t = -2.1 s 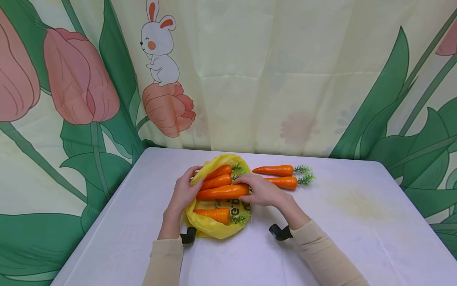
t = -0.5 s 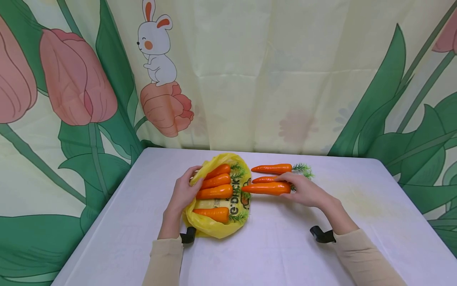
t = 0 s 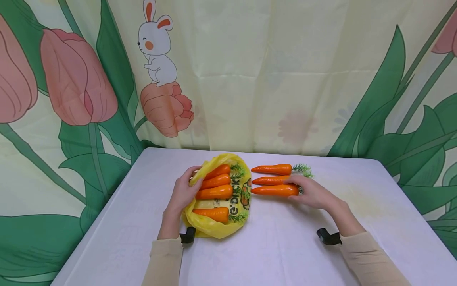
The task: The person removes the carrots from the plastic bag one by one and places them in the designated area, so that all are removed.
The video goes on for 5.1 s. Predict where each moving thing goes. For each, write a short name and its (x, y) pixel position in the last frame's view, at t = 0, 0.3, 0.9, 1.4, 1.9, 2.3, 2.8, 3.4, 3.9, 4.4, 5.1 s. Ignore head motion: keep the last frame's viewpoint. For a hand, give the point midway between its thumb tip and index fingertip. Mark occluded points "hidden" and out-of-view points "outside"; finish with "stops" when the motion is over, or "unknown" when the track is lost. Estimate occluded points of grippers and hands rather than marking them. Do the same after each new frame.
right hand: (289, 192) (292, 196) (293, 195) (294, 194) (294, 193) (294, 192) (286, 189) (268, 189) (255, 192) (240, 195) (224, 203)

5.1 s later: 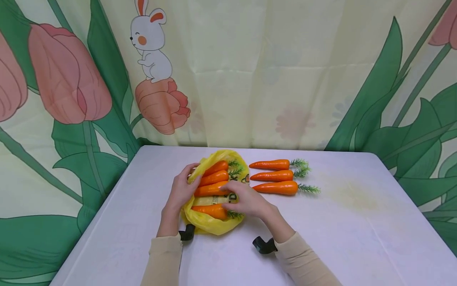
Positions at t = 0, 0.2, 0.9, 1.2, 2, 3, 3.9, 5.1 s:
orange toy carrot: (211, 211) (211, 211) (211, 211) (210, 210) (210, 210) (216, 199) (227, 192) (250, 191)
right hand: (222, 200) (219, 201) (214, 208) (215, 212) (216, 213) (225, 201) (238, 194) (260, 193)

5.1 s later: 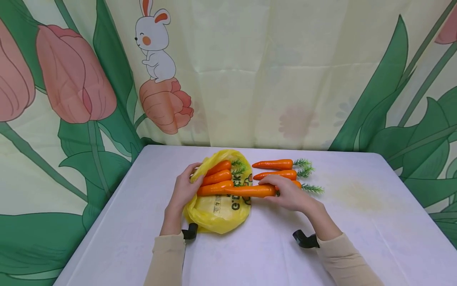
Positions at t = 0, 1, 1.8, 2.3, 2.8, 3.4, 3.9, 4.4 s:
orange toy carrot: (253, 191) (275, 195) (281, 202) (282, 203) (283, 205) (284, 200) (283, 200) (277, 199)
right hand: (263, 193) (286, 197) (292, 203) (293, 204) (294, 207) (295, 203) (296, 202) (296, 199)

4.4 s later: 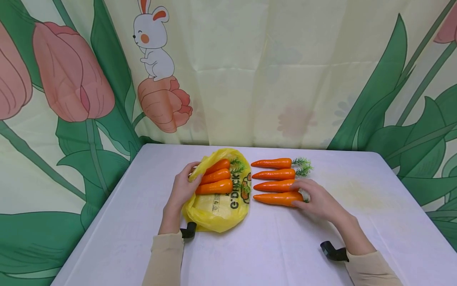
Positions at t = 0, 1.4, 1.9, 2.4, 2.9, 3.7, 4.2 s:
right hand: (295, 198) (286, 189) (269, 183) (253, 183) (239, 182) (226, 182) (222, 185)

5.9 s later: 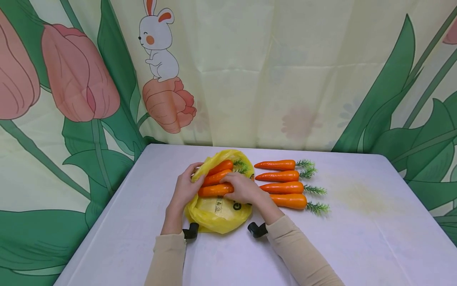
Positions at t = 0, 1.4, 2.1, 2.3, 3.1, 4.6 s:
orange toy carrot: (216, 190) (239, 173) (271, 164) (281, 161) (312, 158) (339, 175)
right hand: (224, 190) (248, 174) (280, 166) (291, 162) (321, 159) (348, 175)

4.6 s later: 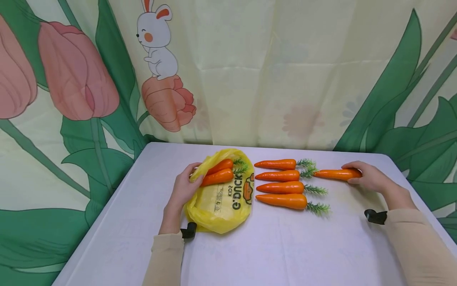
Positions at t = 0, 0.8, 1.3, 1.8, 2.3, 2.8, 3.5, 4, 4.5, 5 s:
right hand: (350, 175) (352, 177) (354, 176) (355, 172) (355, 171) (355, 171) (335, 171) (315, 169) (293, 161) (272, 158)

